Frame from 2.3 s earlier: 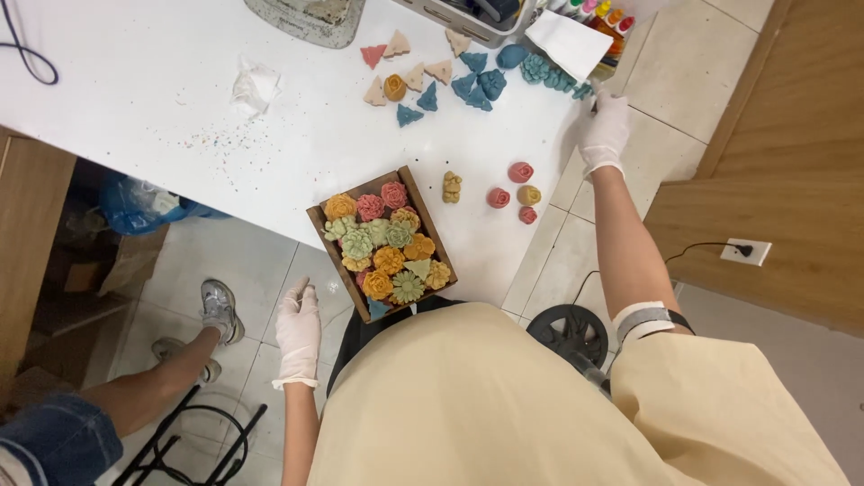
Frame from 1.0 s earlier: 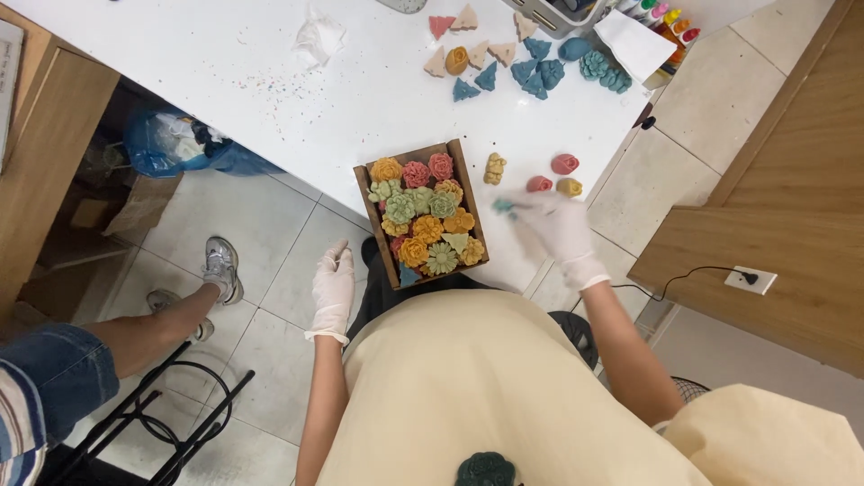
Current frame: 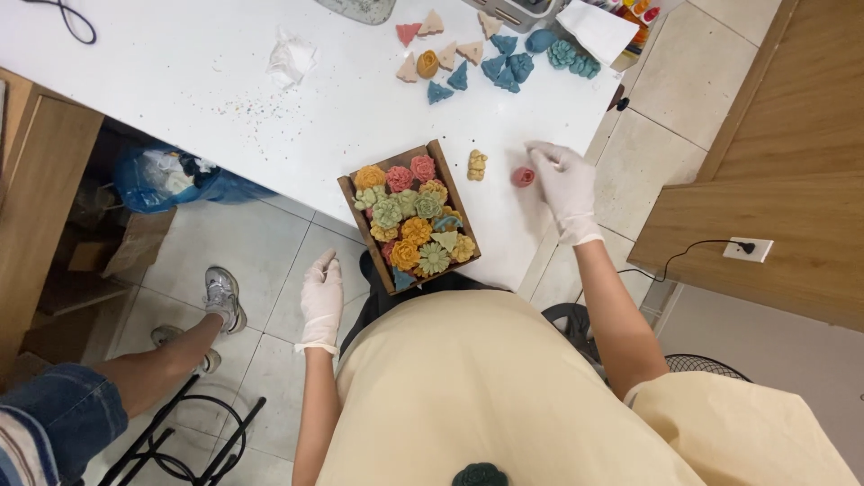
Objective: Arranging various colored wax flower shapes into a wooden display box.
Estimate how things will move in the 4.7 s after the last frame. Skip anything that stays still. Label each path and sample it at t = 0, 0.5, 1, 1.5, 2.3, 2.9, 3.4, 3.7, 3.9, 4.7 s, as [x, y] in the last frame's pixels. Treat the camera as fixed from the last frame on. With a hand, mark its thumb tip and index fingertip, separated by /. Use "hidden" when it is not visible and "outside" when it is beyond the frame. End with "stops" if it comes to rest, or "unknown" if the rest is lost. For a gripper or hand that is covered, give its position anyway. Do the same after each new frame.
blue lobed wax flower: [583, 65] [583, 65] [561, 61] [422, 155] [372, 173] [387, 168] stops
round teal wax succulent: [562, 53] [562, 53] [562, 53] [562, 53] [562, 53] [562, 53] [541, 36] [528, 64] [528, 72] [397, 214]
left hand: [333, 264]/[332, 252] [327, 272]/[321, 262] [330, 278]/[326, 268] [332, 274]/[328, 264] [317, 281]/[313, 272] [318, 286]/[314, 278] [330, 279]/[327, 270] [330, 271]/[326, 262] [329, 266]/[325, 257] [336, 251]/[334, 242]
right hand: [534, 154]/[531, 146] [571, 88]/[599, 73] [550, 76]/[577, 63] [436, 171]/[429, 146] [397, 173]/[384, 160] [543, 60]/[554, 42] [539, 52]/[557, 37] [522, 75]/[548, 50] [519, 80]/[542, 65] [418, 226]/[391, 197]

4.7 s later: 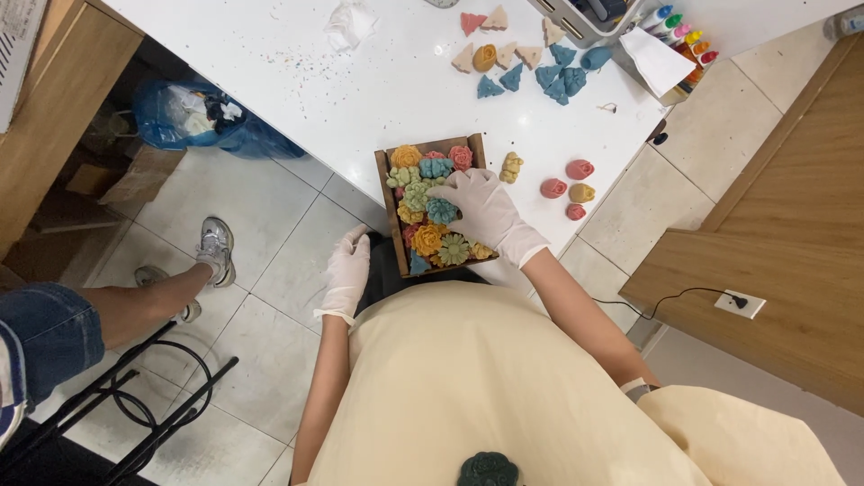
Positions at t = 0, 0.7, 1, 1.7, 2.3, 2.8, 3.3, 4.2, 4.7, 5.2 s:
dark blue wax blossom: [574, 80] [574, 80] [574, 80] [578, 102] [466, 256] [460, 247] [463, 240] stops
blue wax tulip bud: [595, 58] [595, 58] [595, 58] [595, 58] [595, 58] [595, 58] [595, 58] [583, 58] [566, 160] [562, 154]
left hand: [364, 237]/[362, 228] [376, 232]/[375, 223] [372, 240]/[370, 231] [384, 248]/[381, 238] [395, 253]/[397, 250] [400, 246]/[403, 247] [398, 248]/[399, 247] [371, 256]/[373, 252] [373, 253]/[376, 250] [375, 237]/[377, 234]
right hand: [452, 227]/[432, 194] [492, 174]/[490, 145] [615, 88]/[601, 68] [582, 99]/[591, 93] [459, 276]/[466, 245] [454, 264]/[467, 228] [506, 213]/[513, 193] [576, 62]/[596, 44] [557, 174]/[555, 156] [535, 172]/[540, 139]

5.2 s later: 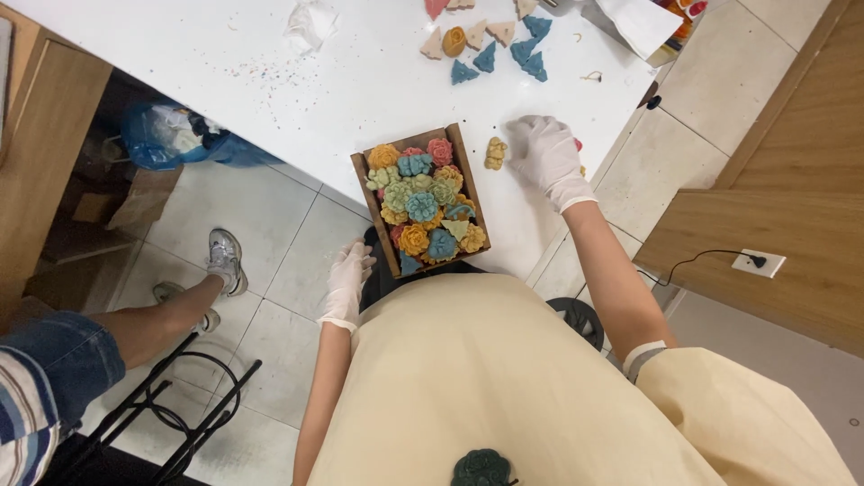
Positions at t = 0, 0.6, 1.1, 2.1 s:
yellow wax bear: [495, 153] [446, 174] [380, 230] [390, 223]
left hand: [358, 244]/[362, 239] [360, 233]/[366, 225] [370, 224]/[373, 216] [366, 218]/[380, 213]
right hand: [512, 162]/[512, 126] [440, 198]/[440, 159] [385, 245]/[358, 220] [523, 64]/[538, 31]

